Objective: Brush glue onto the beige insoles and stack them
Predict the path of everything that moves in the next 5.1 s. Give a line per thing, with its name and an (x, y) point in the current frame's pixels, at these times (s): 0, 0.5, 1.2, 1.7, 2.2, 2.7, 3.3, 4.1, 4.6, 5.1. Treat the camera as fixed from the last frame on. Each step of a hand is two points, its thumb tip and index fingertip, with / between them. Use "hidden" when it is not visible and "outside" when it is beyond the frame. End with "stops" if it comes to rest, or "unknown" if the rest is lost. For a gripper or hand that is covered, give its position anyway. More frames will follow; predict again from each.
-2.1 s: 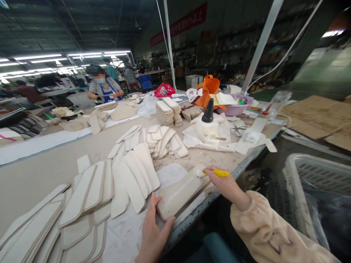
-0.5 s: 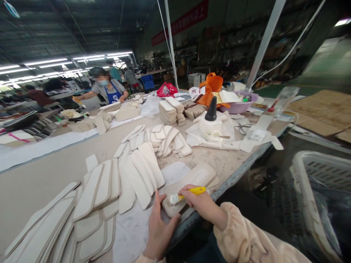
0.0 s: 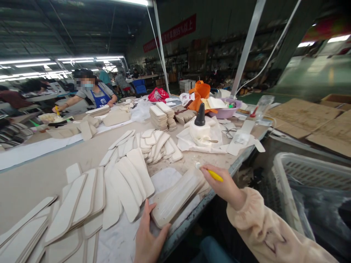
yellow glue brush: (211, 173) (194, 204) (190, 197) (191, 199) (207, 186) (221, 175) (225, 176) (222, 177) (218, 175) (217, 161)
white insole piece: hidden hidden hidden hidden hidden hidden hidden (116, 205) (118, 202) (184, 189)
left hand: (164, 221)/(146, 201) (164, 222)/(146, 200) (166, 226)/(147, 201) (165, 226)/(147, 202) (167, 232)/(151, 205) (141, 222)/(134, 210) (135, 218)/(136, 210) (134, 218)/(136, 214) (92, 238)/(80, 233) (154, 212)/(153, 215)
right hand: (203, 170)/(199, 171) (187, 202)/(185, 202) (181, 197)/(180, 205) (183, 197)/(182, 204) unknown

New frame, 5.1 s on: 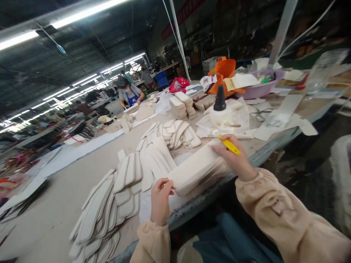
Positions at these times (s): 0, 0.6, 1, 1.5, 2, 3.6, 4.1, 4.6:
yellow glue brush: (228, 144) (213, 150) (213, 152) (191, 176) (210, 158) (210, 147) (213, 144) (211, 144)
beige insole: (201, 178) (201, 178) (201, 178) (201, 178) (201, 178) (200, 182) (204, 178) (205, 187)
white insole piece: (195, 167) (193, 171) (194, 173) (195, 171) (190, 176) (199, 182) (204, 179) (205, 188)
left hand: (171, 181)/(171, 184) (177, 188)/(177, 192) (177, 187)/(175, 186) (179, 185)/(173, 181) (179, 184)/(173, 181) unknown
right hand: (214, 147)/(220, 141) (206, 153)/(209, 148) (207, 155)/(208, 150) (188, 184)/(187, 176) (203, 166)/(205, 158) (196, 154)/(204, 149) (200, 150)/(207, 145) (199, 150)/(205, 145)

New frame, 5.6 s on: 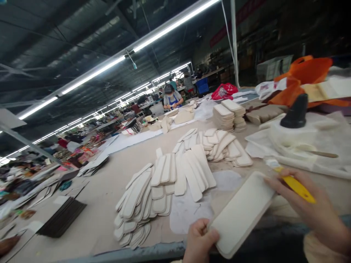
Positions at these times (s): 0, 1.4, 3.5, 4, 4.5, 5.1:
yellow glue brush: (291, 182) (309, 184) (329, 146) (324, 146) (332, 156) (261, 199)
white insole piece: (242, 213) (156, 169) stops
left hand: (220, 234)/(217, 232) (236, 230)/(226, 190) unknown
right hand: (273, 182)/(278, 178) (290, 180)/(290, 178) (317, 148)/(312, 151) (317, 149)/(308, 148) (324, 157)/(318, 155) (255, 194)/(251, 196)

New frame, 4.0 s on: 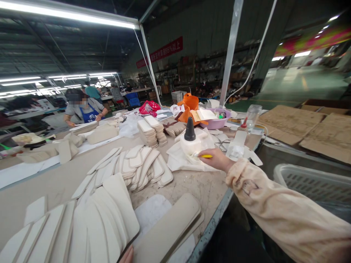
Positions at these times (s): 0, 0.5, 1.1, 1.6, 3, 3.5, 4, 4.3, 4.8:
yellow glue brush: (205, 156) (209, 163) (174, 249) (158, 255) (166, 258) (203, 206) (197, 211) (180, 253) outside
right hand: (202, 158)/(199, 158) (206, 164)/(204, 163) (167, 246)/(166, 245) (148, 254)/(149, 256) (156, 258)/outside (195, 203)/(196, 213) (192, 212)/(189, 207) (175, 250)/(171, 244) outside

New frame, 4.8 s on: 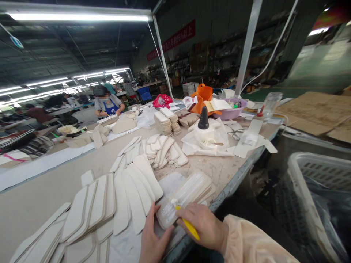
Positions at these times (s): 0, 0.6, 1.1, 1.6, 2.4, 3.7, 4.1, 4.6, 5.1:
yellow glue brush: (186, 221) (218, 189) (220, 189) (210, 175) (202, 165) (203, 168) (204, 168) (190, 193) (205, 173)
white insole piece: hidden (122, 206) (123, 206) (103, 201) (181, 194) (182, 197) stops
left hand: (167, 224)/(153, 203) (145, 231)/(140, 218) (139, 229)/(142, 224) (82, 232)/(82, 229) (164, 215)/(162, 230) (164, 214)/(159, 209) stops
right hand: (182, 221)/(177, 216) (212, 188)/(208, 182) (212, 189)/(208, 183) (202, 176)/(196, 171) (195, 170)/(197, 165) (200, 173)/(199, 167) (202, 172)/(200, 166) (184, 203)/(184, 194) (198, 179)/(200, 174)

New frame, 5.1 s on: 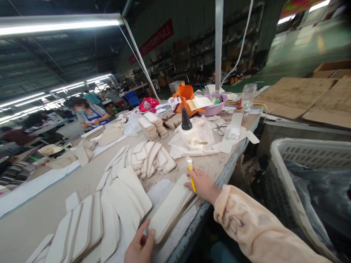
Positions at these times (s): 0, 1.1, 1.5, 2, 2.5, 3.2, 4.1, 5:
yellow glue brush: (191, 177) (166, 183) (171, 187) (177, 181) (180, 175) (183, 173) (188, 173) (185, 172)
beige insole: (173, 210) (158, 260) outside (179, 251) (180, 239) (182, 234) (180, 224) (118, 228)
white insole piece: (171, 207) (158, 257) (170, 262) (178, 248) (180, 238) (182, 232) (179, 223) (119, 224)
left hand: (153, 228)/(148, 222) outside/(174, 254) outside (185, 257)/(196, 256) outside/(206, 262) outside (180, 250)/(186, 252) unknown
right hand: (185, 184)/(187, 179) (145, 201)/(158, 185) (156, 201)/(165, 191) (166, 191)/(170, 184) (167, 188)/(175, 178) (170, 184)/(178, 176) (179, 180)/(183, 176) (179, 179)/(180, 172)

